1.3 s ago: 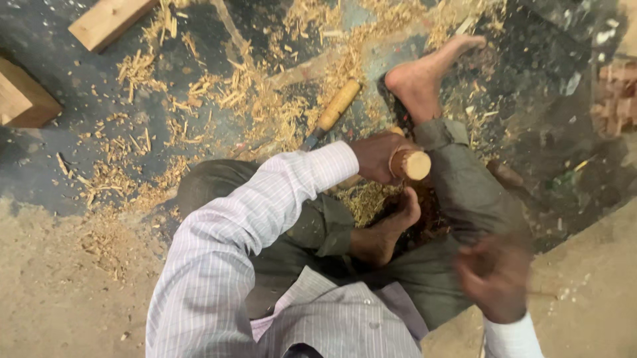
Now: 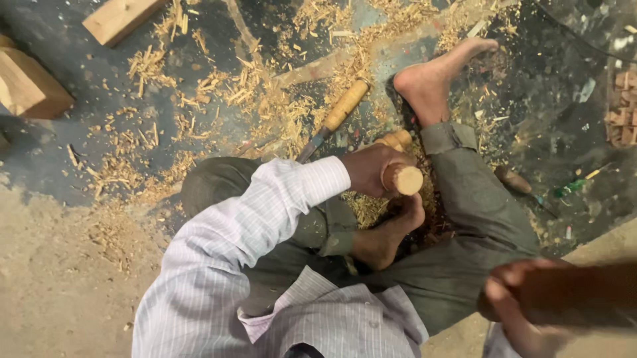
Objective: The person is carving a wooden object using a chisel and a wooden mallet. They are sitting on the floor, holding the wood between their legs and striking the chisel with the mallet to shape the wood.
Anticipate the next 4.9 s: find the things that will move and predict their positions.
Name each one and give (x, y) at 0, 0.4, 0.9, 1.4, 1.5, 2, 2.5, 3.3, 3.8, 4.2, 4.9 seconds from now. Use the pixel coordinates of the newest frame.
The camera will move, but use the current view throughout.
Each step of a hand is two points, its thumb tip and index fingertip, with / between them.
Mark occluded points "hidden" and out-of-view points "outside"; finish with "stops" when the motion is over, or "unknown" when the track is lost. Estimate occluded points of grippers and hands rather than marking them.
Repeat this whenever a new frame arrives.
wide flat chisel with wooden handle: (395, 177) (371, 121) (305, 104) (348, 85) (349, 84) (285, 113) stops
narrow chisel with metal-ringed handle: (333, 121) (333, 121) (333, 121) (333, 121) (333, 121) (333, 121) (334, 119) (396, 139) (401, 153) (405, 168) (407, 177)
dark wooden mallet stick: (567, 296) (485, 200) (459, 223) (456, 234) (455, 237) (451, 233) (443, 228) (442, 227) (441, 228) (453, 228) (579, 272)
left hand: (398, 194)/(413, 173) (410, 136)/(400, 114) (366, 113)/(343, 87) (389, 115)/(371, 77) (382, 123)/(375, 78) (317, 121)/(314, 94) (334, 124)/(328, 106) (411, 174)/(416, 151) (413, 189)/(421, 162) (412, 206)/(420, 182) (411, 197)/(425, 174)
right hand: (506, 290)/(511, 259) (434, 268)/(453, 254) (420, 279)/(433, 273) (419, 295)/(432, 282) (419, 297)/(432, 284) (415, 293)/(428, 281) (407, 287)/(420, 278) (407, 287)/(420, 274) (405, 288)/(418, 275) (418, 293)/(429, 278) (489, 287)/(507, 251)

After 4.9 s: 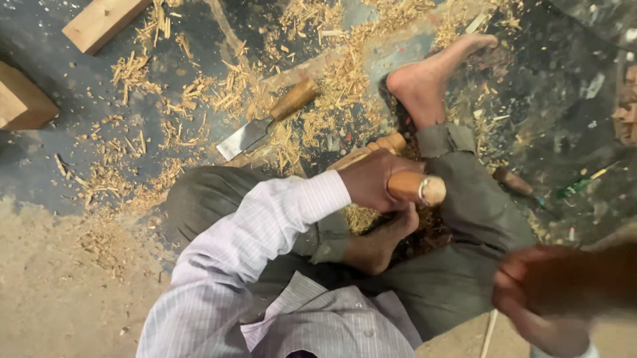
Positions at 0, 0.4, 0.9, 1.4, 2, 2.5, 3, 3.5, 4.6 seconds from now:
narrow chisel with metal-ringed handle: (398, 185) (397, 177) (401, 174) (404, 182) (401, 173) (337, 200) (393, 178) (432, 145) (433, 164)
dark wooden mallet stick: (577, 283) (630, 311) (471, 182) (530, 209) (631, 246) (518, 232) (477, 243) (479, 249) (482, 253)
left hand: (404, 203)/(419, 179) (406, 201)/(422, 177) (413, 197)/(427, 172) (409, 203)/(427, 183) (406, 202)/(423, 182) (352, 227)/(356, 210) (406, 201)/(418, 173) (439, 158)/(453, 138) (437, 178)/(452, 160)
right hand: (483, 296)/(503, 259) (525, 292)/(545, 267) (488, 270)/(516, 241) (463, 291)/(482, 274) (497, 282)/(525, 265) (459, 297)/(476, 288) (436, 302)/(450, 291) (436, 309)/(451, 295) (447, 306)/(449, 300)

